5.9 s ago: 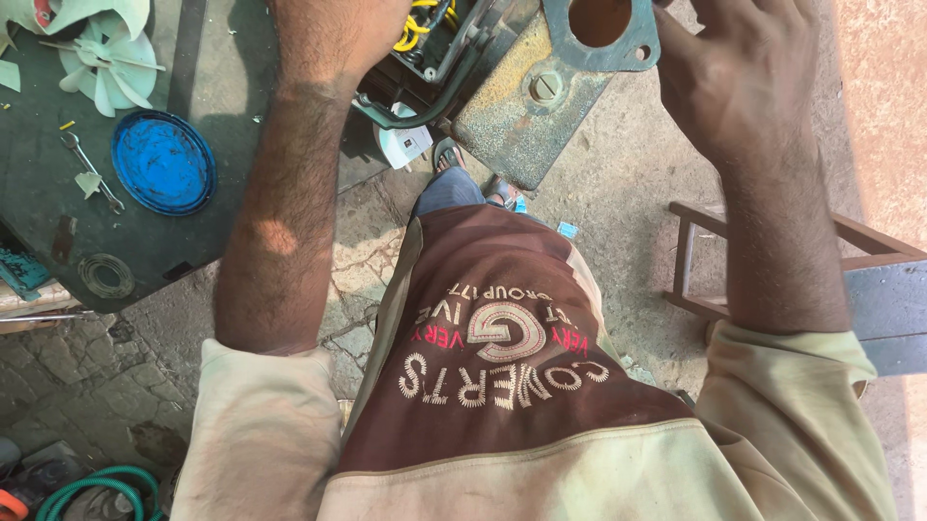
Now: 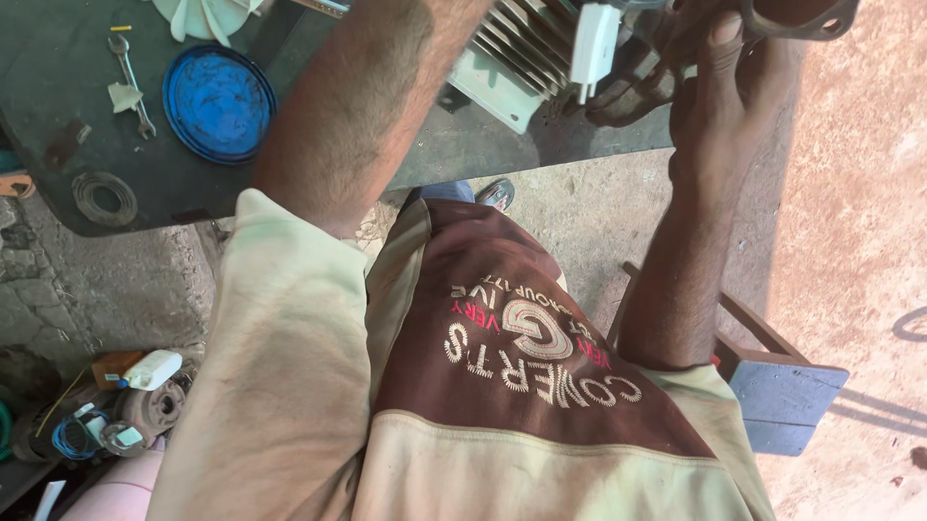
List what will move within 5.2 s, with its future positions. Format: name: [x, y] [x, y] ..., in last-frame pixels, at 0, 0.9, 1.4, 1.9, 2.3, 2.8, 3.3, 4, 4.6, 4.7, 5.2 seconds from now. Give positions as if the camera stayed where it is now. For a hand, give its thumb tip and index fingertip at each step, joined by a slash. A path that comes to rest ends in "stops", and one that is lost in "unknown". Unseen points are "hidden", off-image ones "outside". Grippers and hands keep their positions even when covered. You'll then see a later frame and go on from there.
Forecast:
electric water pump with finned motor: [594, 55] [569, 78] [588, 72] [516, 51] stops
small metal bolt: hidden hidden hidden [646, 120] [540, 108] [546, 108] [516, 118] [527, 104] [510, 97] stops
right hand: [724, 27]/[706, 14] outside/[725, 9] outside/[729, 17] [608, 109]/[607, 99] [507, 118]/[511, 116] [509, 109]/[515, 107] [484, 123]/[489, 118] [494, 105]/[500, 96] stops

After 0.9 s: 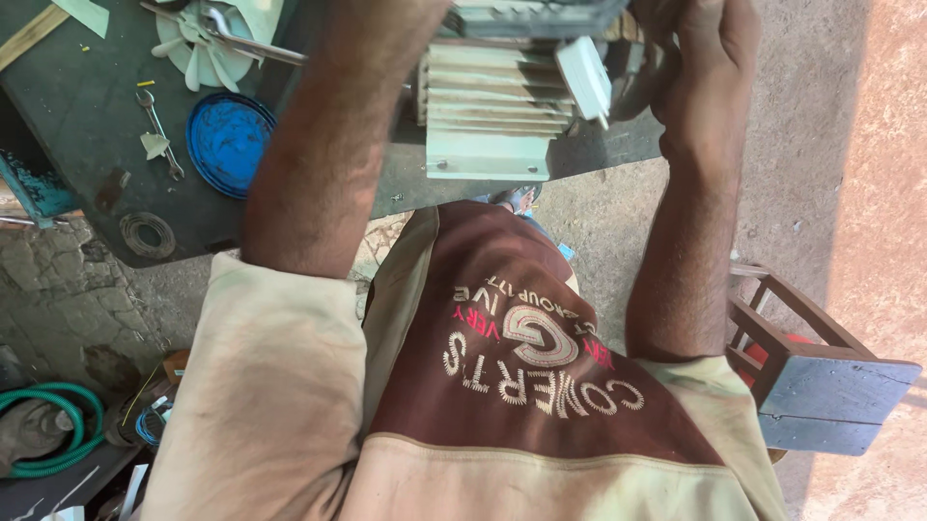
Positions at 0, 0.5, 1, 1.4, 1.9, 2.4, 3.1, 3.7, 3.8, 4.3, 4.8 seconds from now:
electric water pump with finned motor: [539, 80] [559, 72] [484, 55] stops
small metal bolt: hidden hidden [602, 128] [497, 119] [503, 118] [476, 129] [485, 115] [468, 109] [469, 110] [469, 110] [472, 99]
right hand: outside/[676, 10] outside/[686, 16] [563, 118]/[563, 107] [466, 130]/[471, 128] [468, 120]/[476, 117] [445, 135]/[451, 129] [453, 117]/[460, 107] [450, 112]/[462, 113] [450, 113]/[463, 115] [449, 112]/[459, 113] [456, 108]/[460, 110]

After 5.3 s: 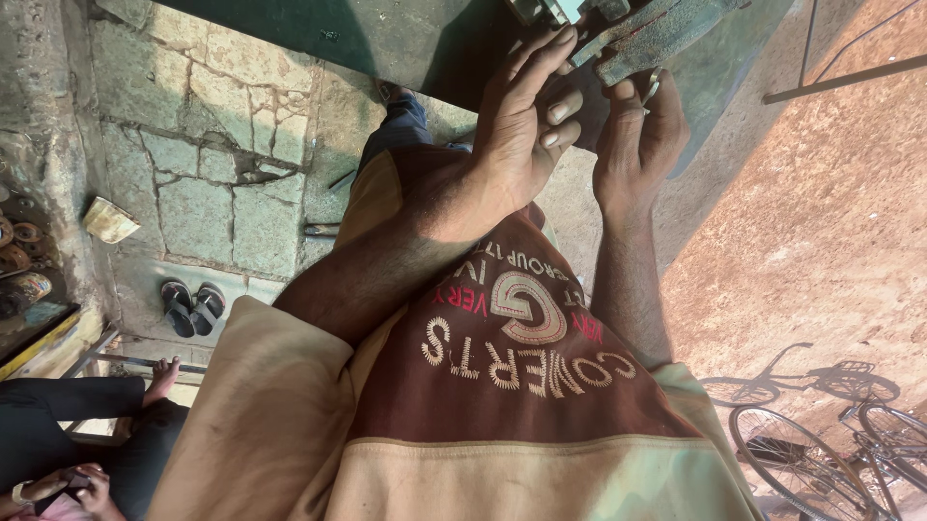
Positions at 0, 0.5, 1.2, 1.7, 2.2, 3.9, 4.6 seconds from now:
left hand: [562, 45]/[573, 37] [576, 46]/[580, 43] [577, 45]/[593, 34] [583, 40]/[597, 35] [568, 44]/[580, 35] outside [490, 130]/[488, 122]
right hand: [633, 85]/[616, 92] [634, 88]/[616, 94] [637, 85]/[620, 94] [636, 86]/[619, 94] [624, 85]/[608, 90] [816, 197]/[837, 183] [572, 260]/[598, 223]

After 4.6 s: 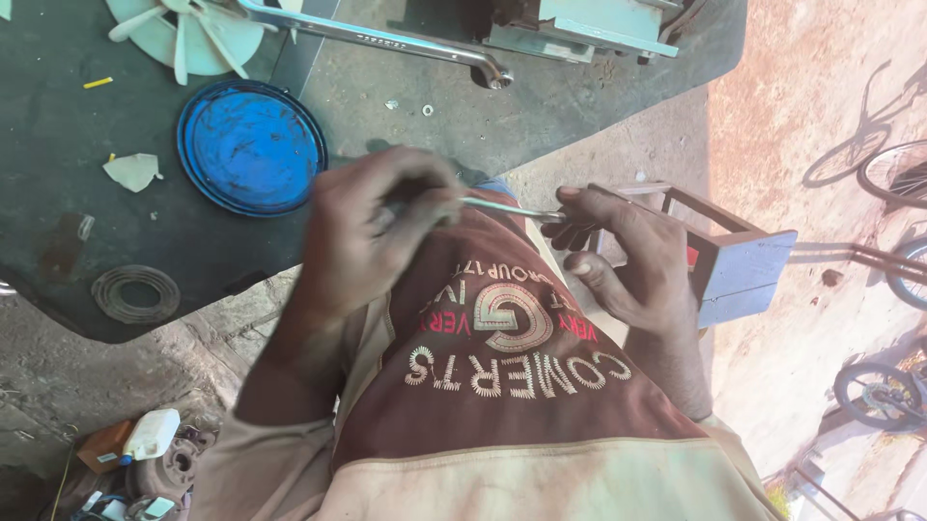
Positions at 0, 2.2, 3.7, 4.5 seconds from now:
small steel spanner: [504, 208] hidden hidden [629, 123]
left hand: [442, 193]/[436, 189] [521, 124]/[516, 118] [521, 121]/[516, 117] [519, 120]/[509, 117]
right hand: [582, 242]/[588, 193] [789, 49]/[784, 75] [773, 42]/[763, 83] [626, 143]/[626, 158]

